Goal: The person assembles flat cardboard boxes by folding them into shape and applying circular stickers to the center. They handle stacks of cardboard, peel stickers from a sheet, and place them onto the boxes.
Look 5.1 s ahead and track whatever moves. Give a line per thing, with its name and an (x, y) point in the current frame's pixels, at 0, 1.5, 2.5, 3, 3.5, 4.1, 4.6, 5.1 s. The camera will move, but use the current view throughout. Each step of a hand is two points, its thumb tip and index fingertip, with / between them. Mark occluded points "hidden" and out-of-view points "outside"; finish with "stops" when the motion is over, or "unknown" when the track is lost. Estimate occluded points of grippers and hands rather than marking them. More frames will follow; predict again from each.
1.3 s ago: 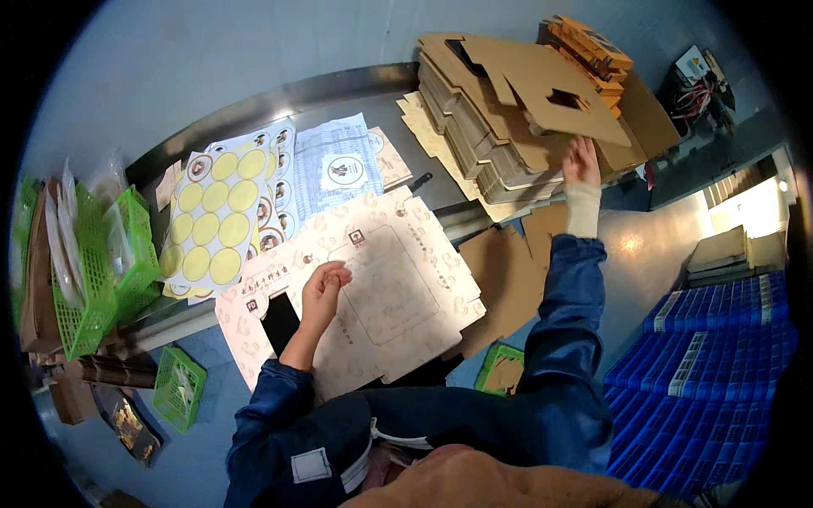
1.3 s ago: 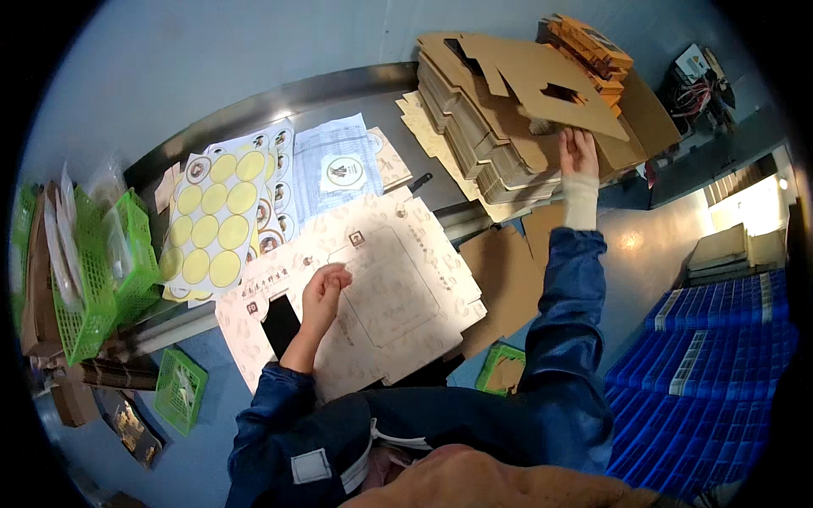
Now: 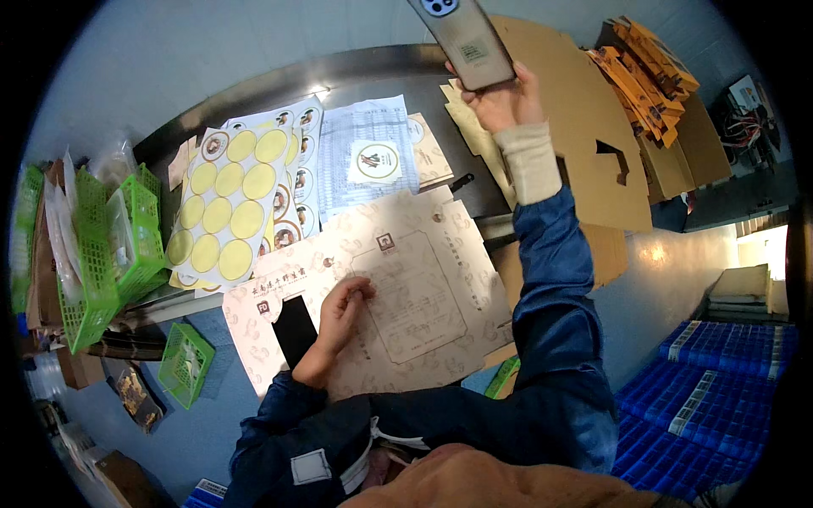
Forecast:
smartphone: (465, 38) (457, 134) (453, 134) stops
flat cardboard box blank with window: (371, 298) (371, 298) (371, 298) (371, 298) (374, 309) (363, 313) stops
left hand: (358, 292)/(367, 284) (358, 294)/(366, 287) (358, 293)/(366, 286) (360, 295)/(368, 288) (296, 341)/(293, 325) (225, 277)/(226, 273) (228, 275)/(235, 278) (237, 258)/(228, 240)
right hand: (522, 63)/(475, 48) (444, 150)/(475, 136) (443, 149)/(472, 137) (445, 162)/(460, 145) (431, 302)/(426, 278) (432, 309)/(426, 287) stops

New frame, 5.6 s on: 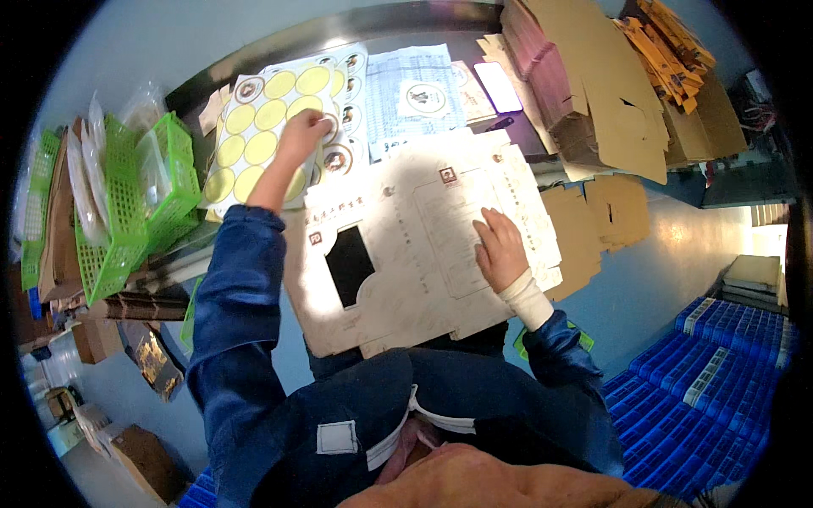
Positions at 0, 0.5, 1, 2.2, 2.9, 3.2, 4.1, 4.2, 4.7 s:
round printed sticker: (426, 98) (405, 99) (415, 122) (315, 289) (409, 218) (440, 231) (453, 239) (454, 238) (453, 247)
square sticker backing with yellow circle: (426, 98) (405, 99) (415, 122) (300, 292) (234, 292) (240, 302) (269, 281) stops
left hand: (328, 124)/(319, 120) (398, 110)/(380, 106) (385, 135)/(390, 148) (326, 311)/(333, 304) (235, 308)/(237, 301) (236, 304)/(239, 303) (324, 289)/(319, 281) (328, 284)/(321, 274) (328, 288)/(325, 284)
right hand: (481, 247)/(479, 223) (480, 252)/(478, 225) (483, 245)/(487, 220) (324, 306)/(310, 289) (403, 217)/(392, 218) (431, 224)/(423, 219) (435, 223)/(433, 219) (434, 223)/(433, 219) (437, 229)/(431, 230)

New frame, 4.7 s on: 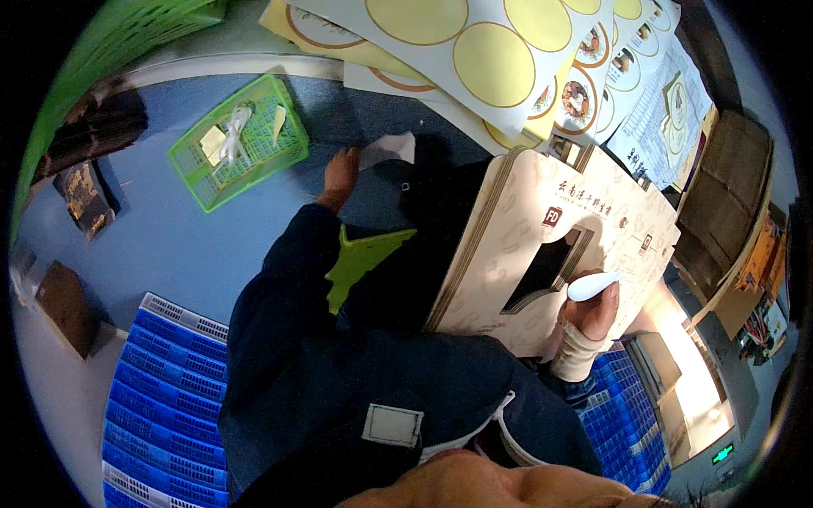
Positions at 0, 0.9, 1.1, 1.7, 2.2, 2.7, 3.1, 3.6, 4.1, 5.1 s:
round printed sticker: (593, 286) (597, 289) (595, 292) (594, 288) (591, 289) (580, 275) (566, 285) (531, 298) (540, 316) (523, 314)
white paper scrap: (387, 150) (243, 148) stops
left hand: (356, 158)/(354, 152) (322, 195)/(317, 195) (318, 193)/(314, 194) (304, 158)/(298, 153) (322, 181)/(322, 182) (251, 95)/(235, 72) (549, 330)/(558, 305) (519, 289)/(522, 267) (521, 319)/(518, 314) (503, 313)/(514, 287)
right hand: (615, 287)/(599, 267) (613, 288)/(597, 279) (615, 289)/(597, 278) (615, 285)/(596, 282) (614, 283)/(598, 268) (595, 280)/(590, 252) (556, 300)/(574, 284) (555, 309)/(570, 287) (558, 316)/(563, 304) (538, 315)/(554, 305)

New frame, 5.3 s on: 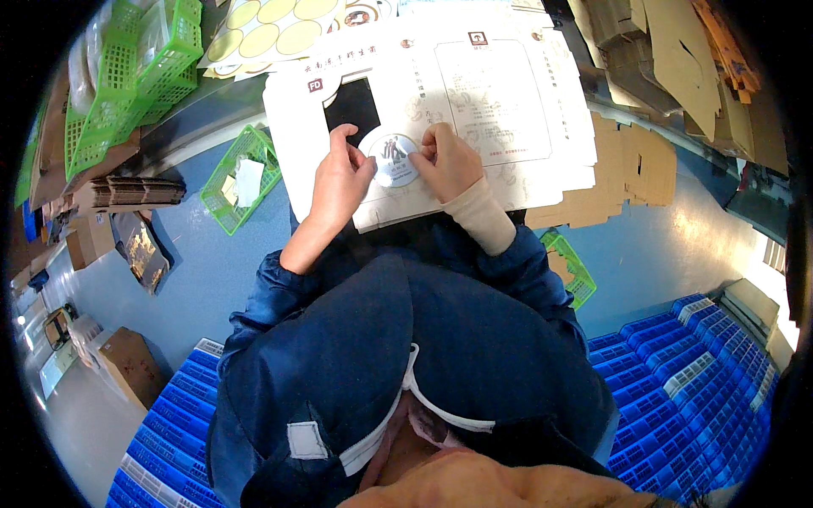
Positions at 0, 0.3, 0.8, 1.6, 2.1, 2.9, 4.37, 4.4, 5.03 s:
flat cardboard box blank with window: (432, 123) (432, 123) (432, 123) (432, 123) (428, 126) (428, 124) outside outside (705, 26)
round printed sticker: (395, 160) (395, 160) (394, 160) (395, 159) (386, 162) (393, 158) (574, 5) (589, 3) hidden
left hand: (370, 160)/(353, 131) (369, 160)/(352, 133) (370, 158)/(352, 134) (367, 151)/(354, 127) (308, 159)/(277, 140) (270, 154)/(279, 137) (397, 129)/(403, 84) (425, 139)/(432, 92) (354, 124)/(365, 114)
right hand: (416, 156)/(429, 143) (414, 156)/(430, 144) (413, 156)/(429, 144) (417, 151)/(424, 142) (418, 173)/(406, 151) (402, 184)/(389, 157) (470, 137)/(485, 86) (503, 133)/(520, 88) (712, 87)/(717, 74)

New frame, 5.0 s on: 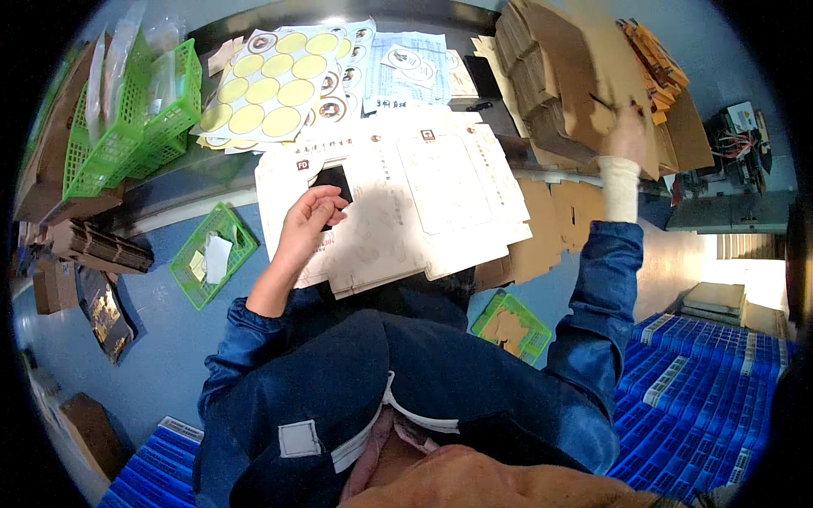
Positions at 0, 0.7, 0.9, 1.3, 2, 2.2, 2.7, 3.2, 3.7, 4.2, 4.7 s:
flat cardboard box blank with window: (612, 70) (578, 81) stops
round printed sticker: (403, 58) (403, 58) (403, 58) (403, 60) (413, 52) (403, 45) (342, 152) (362, 207) (435, 153) (334, 188) (375, 207)
square sticker backing with yellow circle: (403, 58) (403, 58) (403, 58) (403, 61) (414, 54) (405, 49) (345, 158) (344, 199) (208, 251) (229, 253) (229, 253)
left hand: (331, 200)/(339, 192) (352, 194)/(360, 186) (356, 202)/(364, 194) (356, 203)/(363, 194) (357, 206)/(365, 197) (355, 200)/(361, 192) (349, 190)/(354, 188) (347, 223)/(350, 223) (203, 263)/(206, 261) (326, 218)/(339, 207) (357, 246)/(344, 206)
right hand: (619, 122)/(623, 109) (437, 73)/(438, 59) (411, 74)/(414, 60) (410, 78)/(416, 58) (418, 65)/(431, 55) (411, 60)/(417, 54) (378, 167)/(385, 131) (387, 198)/(382, 194) (470, 162)/(461, 158) (348, 221)/(337, 201) (387, 195)/(389, 192)

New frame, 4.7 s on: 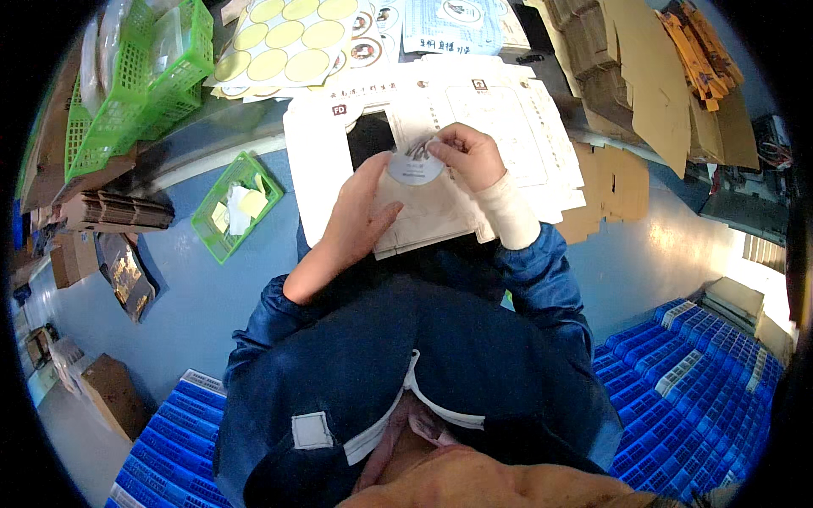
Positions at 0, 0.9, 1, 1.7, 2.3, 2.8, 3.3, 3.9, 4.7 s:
round printed sticker: (415, 160) (409, 190) (409, 190) (404, 190) (405, 188) (405, 188) (409, 185) (414, 180) hidden
right hand: (430, 148)/(431, 144) (420, 178)/(423, 174) (419, 178)/(424, 174) (413, 179)/(420, 172) (417, 158)/(405, 142) (404, 213)/(389, 199) (357, 235)/(344, 192) (355, 238)/(343, 195) unknown

